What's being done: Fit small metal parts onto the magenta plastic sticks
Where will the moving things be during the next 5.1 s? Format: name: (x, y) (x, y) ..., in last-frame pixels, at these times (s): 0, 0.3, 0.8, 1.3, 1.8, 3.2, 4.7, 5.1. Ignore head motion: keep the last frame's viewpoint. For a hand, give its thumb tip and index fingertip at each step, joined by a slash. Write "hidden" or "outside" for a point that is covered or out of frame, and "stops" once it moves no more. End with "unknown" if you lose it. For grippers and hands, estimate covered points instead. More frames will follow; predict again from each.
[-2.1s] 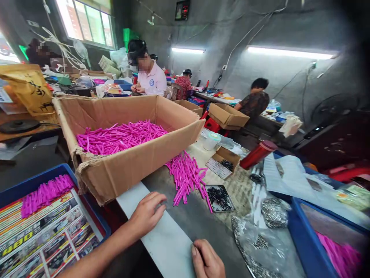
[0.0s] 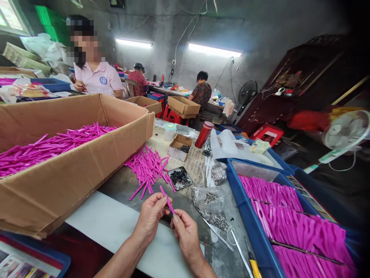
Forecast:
magenta plastic stick: (168, 202) (164, 197) (164, 198) (165, 198) (165, 198) (164, 194) (171, 194) (170, 196)
small black metal clip: hidden hidden hidden hidden (180, 183) (171, 195) (173, 191) (173, 192)
left hand: (168, 198)/(167, 201) (166, 190)/(164, 192) (168, 193)/(165, 195) (168, 193)/(165, 195) (168, 192)/(166, 195) (170, 194)/(168, 197) (171, 194)/(171, 202) (174, 198)/(171, 200)
right hand: (174, 215)/(169, 215) (183, 192)/(180, 190) (184, 179)/(179, 179) (184, 180)/(181, 182) (182, 184)/(179, 185) (174, 197)/(172, 201) (175, 191)/(174, 194) (176, 192)/(174, 195)

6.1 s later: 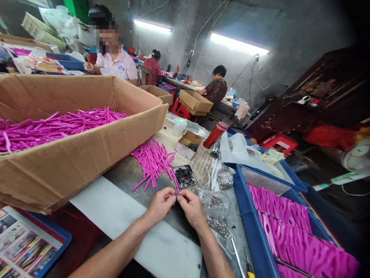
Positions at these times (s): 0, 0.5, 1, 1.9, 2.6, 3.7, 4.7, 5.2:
small silver metal part: hidden hidden hidden hidden hidden hidden (201, 206) (191, 213)
right hand: (178, 196)/(177, 200) (179, 194)/(177, 197) (180, 194)/(177, 196) (178, 193)/(177, 197) (182, 191)/(179, 198) (213, 201)/(208, 203) (205, 210)/(201, 212) (194, 216)/(189, 216)

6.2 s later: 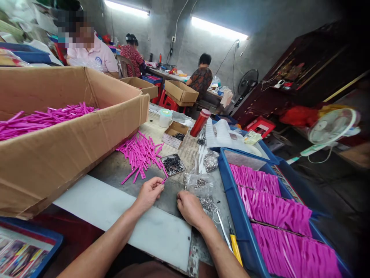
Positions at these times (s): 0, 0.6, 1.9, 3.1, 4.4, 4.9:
magenta plastic stick: (164, 180) (166, 184) (181, 195) stops
small silver metal part: (177, 198) (187, 196) stops
left hand: (164, 186)/(164, 186) (166, 188)/(168, 187) (180, 201)/(185, 193) stops
right hand: (181, 200)/(178, 202) (188, 197)/(188, 197) (188, 196)/(187, 197) (185, 196)/(182, 197) stops

